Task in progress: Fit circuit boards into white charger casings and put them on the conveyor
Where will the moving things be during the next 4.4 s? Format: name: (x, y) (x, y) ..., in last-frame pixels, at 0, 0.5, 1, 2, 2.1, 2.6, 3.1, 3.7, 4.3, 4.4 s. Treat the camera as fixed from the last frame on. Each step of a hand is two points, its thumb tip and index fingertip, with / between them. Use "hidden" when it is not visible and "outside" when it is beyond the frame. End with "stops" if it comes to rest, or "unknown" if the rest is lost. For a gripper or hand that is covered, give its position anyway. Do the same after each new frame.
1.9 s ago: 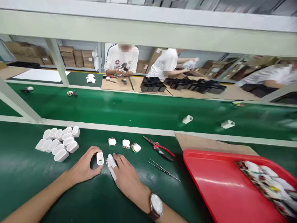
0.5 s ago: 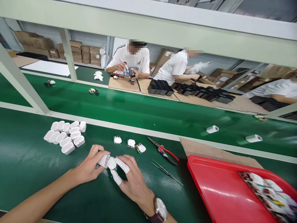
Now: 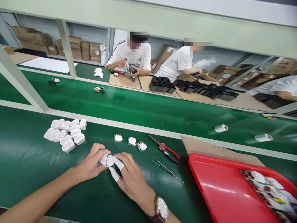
white charger casing: (104, 160) (105, 158) (105, 156) (112, 155) (115, 155) (126, 118) (128, 110) stops
white charger casing: (83, 125) (83, 125) (83, 125) (83, 125) (83, 125) (83, 125) (83, 125) (109, 153) stops
white-topped circuit board: (118, 138) (118, 138) (118, 138) (118, 138) (118, 138) (117, 148) (122, 152) (120, 153) (114, 155) (113, 155)
left hand: (106, 163)/(111, 153) (105, 163)/(111, 153) (106, 164)/(110, 154) (102, 161)/(109, 161) (104, 160)/(108, 163) (110, 120)/(107, 120) (95, 115)/(87, 117) (114, 167)/(112, 152) (107, 159)/(111, 144) (107, 158)/(111, 144)
right hand: (116, 167)/(111, 161) (116, 167)/(111, 166) (111, 168)/(109, 166) (117, 160)/(117, 147) (124, 154)/(123, 143) (119, 153)/(120, 150) (124, 158)/(124, 150) (124, 158)/(122, 149) (125, 162)/(116, 157) (124, 162)/(117, 162)

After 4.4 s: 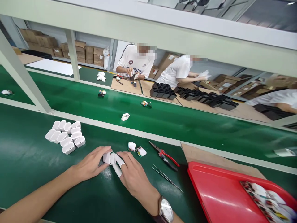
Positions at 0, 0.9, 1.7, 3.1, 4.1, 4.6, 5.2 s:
white charger casing: (107, 158) (109, 159) (122, 147) (192, 132) stops
white charger casing: (76, 125) (76, 125) (76, 125) (109, 159) stops
white-topped circuit board: (142, 151) (142, 151) (140, 150) (118, 165) (113, 162) (111, 162) (110, 163)
left hand: (106, 162)/(111, 148) (104, 165)/(109, 153) (115, 143)/(113, 145) (110, 166)/(111, 150) (105, 165)/(111, 147) stops
right hand: (124, 167)/(116, 166) (111, 164)/(108, 159) (144, 155)/(141, 150) (124, 171)/(122, 160) (120, 170)/(113, 160) (119, 169)/(113, 165) (118, 168)/(113, 165)

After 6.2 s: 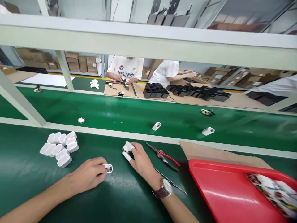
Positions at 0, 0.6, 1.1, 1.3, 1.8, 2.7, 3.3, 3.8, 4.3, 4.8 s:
white charger casing: (108, 168) (111, 126) stops
white charger casing: (72, 147) (72, 147) (72, 147) (76, 149) (86, 156) (94, 171) (96, 170) stops
white-topped circuit board: (127, 148) (124, 161) (122, 166) (120, 169) (117, 172) (107, 169) (102, 172) stops
left hand: (105, 170)/(104, 177) (92, 134)/(84, 134) (81, 155)/(76, 150) (78, 152)/(75, 156) (87, 157)/(84, 162) (101, 182)/(102, 162) (100, 175)/(101, 155) (99, 175)/(103, 155) (99, 178)/(104, 159) (99, 176)/(99, 172)
right hand: (126, 153)/(125, 147) (125, 167)/(125, 154) (132, 174)/(121, 167) (127, 174)/(119, 163) (122, 174)/(116, 166) (114, 174)/(107, 164) (110, 178)/(101, 168) (109, 178)/(103, 174) (102, 180)/(96, 168) (105, 178)/(98, 170)

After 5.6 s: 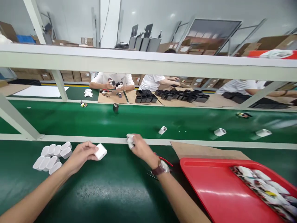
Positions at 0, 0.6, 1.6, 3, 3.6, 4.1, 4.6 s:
white charger casing: (100, 152) (180, 129) stops
white charger casing: (66, 152) (66, 152) (101, 173) (101, 175) (103, 177) (105, 178) (106, 177)
white-topped circuit board: (130, 140) (121, 167) (96, 174) (93, 170) (93, 172) (93, 176) (97, 176)
left hand: (99, 146)/(96, 150) (78, 134)/(74, 135) (103, 180)/(102, 161) (102, 180)/(103, 163) (101, 183)/(103, 162) (100, 185)/(100, 177) (101, 184)/(102, 174)
right hand: (131, 142)/(127, 139) (124, 172)/(115, 163) (112, 179)/(106, 167) (110, 181)/(107, 182) (107, 182)/(103, 174) (106, 184)/(102, 177) (126, 175)/(123, 164)

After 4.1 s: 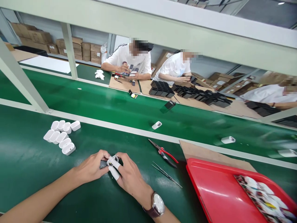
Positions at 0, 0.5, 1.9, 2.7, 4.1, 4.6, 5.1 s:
white charger casing: (112, 161) (113, 161) (114, 161) (125, 147) hidden hidden (250, 139)
metal tweezers: (167, 175) (167, 175) (125, 161) (164, 166) stops
bunch of white-topped circuit boards: hidden hidden hidden hidden (238, 182) (246, 204) (245, 208)
left hand: (107, 167)/(108, 160) (108, 166)/(110, 158) (109, 165)/(110, 156) (118, 141)/(115, 142) unknown
right hand: (114, 167)/(110, 160) (136, 163)/(134, 153) (135, 166)/(130, 167) (117, 207)/(111, 189) (229, 179)/(239, 176) (251, 189)/(257, 190) unknown

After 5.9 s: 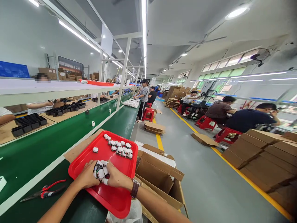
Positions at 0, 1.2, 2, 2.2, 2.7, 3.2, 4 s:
bunch of white-topped circuit boards: (101, 172) outside outside outside outside outside outside
small handful of white-topped circuit boards: hidden (94, 172) (96, 153) (82, 170) outside outside outside
right hand: (103, 182)/(99, 166) (92, 179)/(92, 168) (94, 153)/(96, 151) (75, 170)/(74, 169) outside outside/(30, 219) outside

